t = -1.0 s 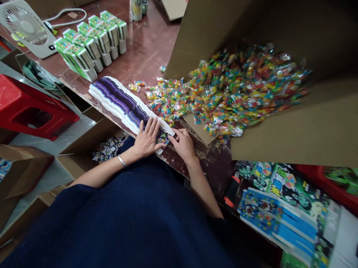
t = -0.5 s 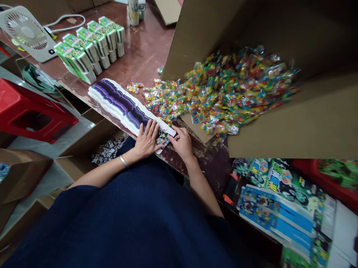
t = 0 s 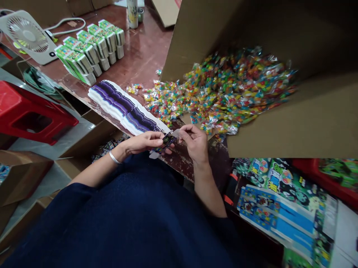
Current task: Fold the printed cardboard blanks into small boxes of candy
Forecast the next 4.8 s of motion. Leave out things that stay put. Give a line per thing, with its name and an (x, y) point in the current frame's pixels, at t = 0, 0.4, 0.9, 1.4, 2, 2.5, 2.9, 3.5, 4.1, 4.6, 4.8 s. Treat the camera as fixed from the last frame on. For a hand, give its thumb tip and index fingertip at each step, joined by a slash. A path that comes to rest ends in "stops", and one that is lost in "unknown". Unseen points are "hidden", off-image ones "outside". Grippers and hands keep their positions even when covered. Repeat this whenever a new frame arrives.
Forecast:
purple printed candy box blank: (167, 141) (164, 142) (165, 137) (163, 145) (163, 143) (160, 146) (158, 138) (165, 134) (163, 132) (161, 138) (161, 137)
left hand: (166, 143)/(164, 146) (165, 145)/(170, 145) (167, 137)/(164, 135) (165, 145)/(165, 135) (162, 144)/(160, 132) (162, 143)/(161, 135) (154, 138)/(151, 126) (163, 142)/(162, 134) (165, 139)/(160, 120) (165, 139)/(158, 127) (162, 141)/(159, 126)
right hand: (178, 130)/(178, 132) (166, 146)/(167, 136) (168, 137)/(167, 138) (169, 135)/(169, 137) (166, 131)/(169, 134) (168, 134)/(167, 137) (166, 122)/(169, 118) (171, 117)/(178, 120) (167, 129)/(167, 120) (166, 128)/(169, 129) (164, 127)/(168, 129)

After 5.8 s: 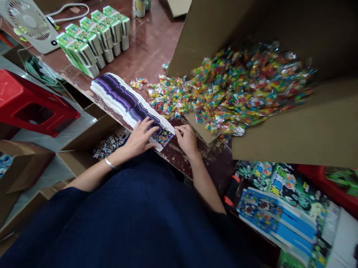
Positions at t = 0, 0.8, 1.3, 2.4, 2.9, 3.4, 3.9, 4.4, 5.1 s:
purple printed candy box blank: (164, 137) (168, 139) (167, 142) (165, 147) (166, 137) (165, 142) (163, 140) (162, 143) (166, 137)
left hand: (152, 143)/(156, 128) (160, 144)/(161, 133) (164, 148)/(171, 141) (164, 156)/(171, 149) (168, 139)/(162, 128) (166, 141)/(166, 132) (163, 140)/(159, 130) (164, 140)/(165, 131) (161, 144)/(164, 137)
right hand: (175, 130)/(172, 129) (179, 135)/(178, 131) (178, 135)/(179, 125) (166, 154)/(172, 151) (172, 134)/(172, 129) (171, 131)/(170, 134) (166, 129)/(170, 131) (166, 135)/(167, 136) (194, 124)/(192, 120)

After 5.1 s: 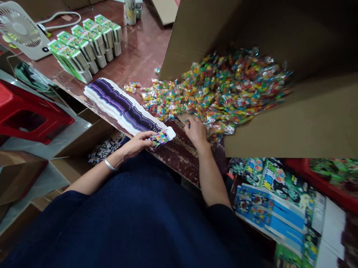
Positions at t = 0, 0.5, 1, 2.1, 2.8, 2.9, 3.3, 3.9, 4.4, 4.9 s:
purple printed candy box blank: (161, 138) (165, 139) (163, 135) (161, 139) (119, 131) (108, 131) hidden hidden hidden hidden
small clear packet of colorful candy: (186, 122) (176, 124) hidden hidden hidden hidden hidden hidden hidden hidden
left hand: (156, 146)/(159, 138) (164, 143)/(164, 139) (160, 140)/(160, 131) (161, 143)/(158, 128) (120, 133)/(121, 124) (109, 132)/(110, 125) (151, 146)/(156, 141) (158, 147)/(161, 144) (155, 148)/(160, 147) (159, 150)/(162, 144)
right hand: (188, 125)/(186, 121) (176, 125)/(177, 122) (169, 132)/(166, 129) (162, 128)/(166, 131) (234, 96)/(254, 87) (232, 93)/(248, 88) (195, 106)/(202, 100) (199, 107)/(202, 101) (170, 131)/(169, 129) (171, 136)/(170, 130)

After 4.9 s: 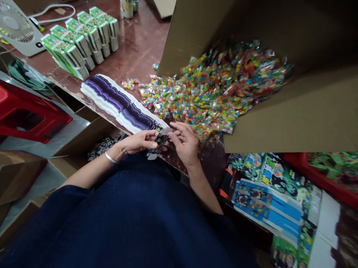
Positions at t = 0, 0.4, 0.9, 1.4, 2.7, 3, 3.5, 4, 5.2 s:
purple printed candy box blank: (161, 141) (160, 143) (159, 133) (158, 141) (161, 147) (156, 134) (165, 137) (163, 136) (161, 137)
small clear packet of colorful candy: hidden hidden hidden hidden hidden (202, 115) (190, 117) hidden hidden
left hand: (159, 147)/(162, 141) (161, 152)/(164, 145) (159, 136)/(153, 123) (159, 141)/(156, 130) (156, 142)/(151, 136) (155, 143)/(156, 133) (163, 144)/(159, 138) (164, 140)/(162, 132) (162, 140)/(158, 126)
right hand: (171, 133)/(170, 127) (159, 145)/(165, 143) (163, 133)/(162, 132) (165, 131)/(165, 132) (186, 116)/(186, 113) (197, 115)/(202, 113) (193, 117)/(197, 113) (168, 129)/(165, 131) (164, 125)/(168, 129)

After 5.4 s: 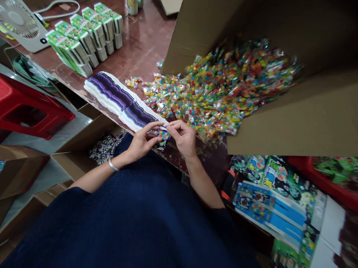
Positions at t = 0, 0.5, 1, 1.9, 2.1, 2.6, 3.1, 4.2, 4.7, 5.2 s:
purple printed candy box blank: (161, 132) (161, 132) (163, 133) (163, 139) (161, 136) (163, 135) (159, 140) (153, 143) (151, 135) (166, 137)
small clear packet of colorful candy: hidden hidden hidden hidden hidden hidden hidden (182, 124) (183, 118) (171, 125)
left hand: (163, 139)/(162, 125) (125, 133)/(126, 127) (156, 140)/(158, 128) (164, 150)/(171, 139) (163, 136)/(165, 134) (162, 137)/(159, 121) (162, 139)/(155, 129) (151, 139)/(144, 131) (152, 142)/(155, 132) (166, 141)/(164, 135)
right hand: (167, 127)/(168, 132) (174, 125)/(172, 126) (174, 126)/(174, 127) (165, 138)/(172, 137) (168, 135)/(174, 126) (166, 133)/(169, 123) (166, 130)/(170, 129) (180, 125)/(179, 123) (184, 121)/(184, 122) (175, 124)/(175, 124)

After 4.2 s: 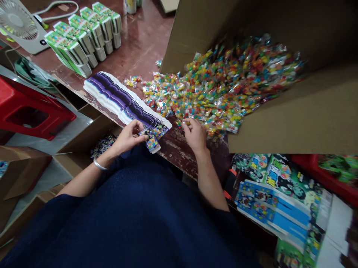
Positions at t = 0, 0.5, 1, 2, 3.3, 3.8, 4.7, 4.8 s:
purple printed candy box blank: (152, 143) (150, 135) (165, 136) (160, 137) hidden hidden hidden hidden
purple printed candy box blank: (161, 130) (161, 130) (161, 130) (161, 130) (161, 130) (161, 131) (161, 140) (160, 139)
small clear packet of colorful candy: (182, 123) (183, 117) (170, 124) hidden hidden hidden hidden hidden
left hand: (150, 138)/(143, 131) (151, 142)/(154, 132) (166, 141)/(164, 135) (163, 138)/(157, 123) unknown
right hand: (180, 124)/(179, 122) (184, 120)/(184, 121) (174, 122)/(174, 123) (166, 129)/(166, 129) (173, 125)/(171, 125) (171, 126)/(170, 125) (174, 129)/(173, 123) (170, 134)/(170, 123)

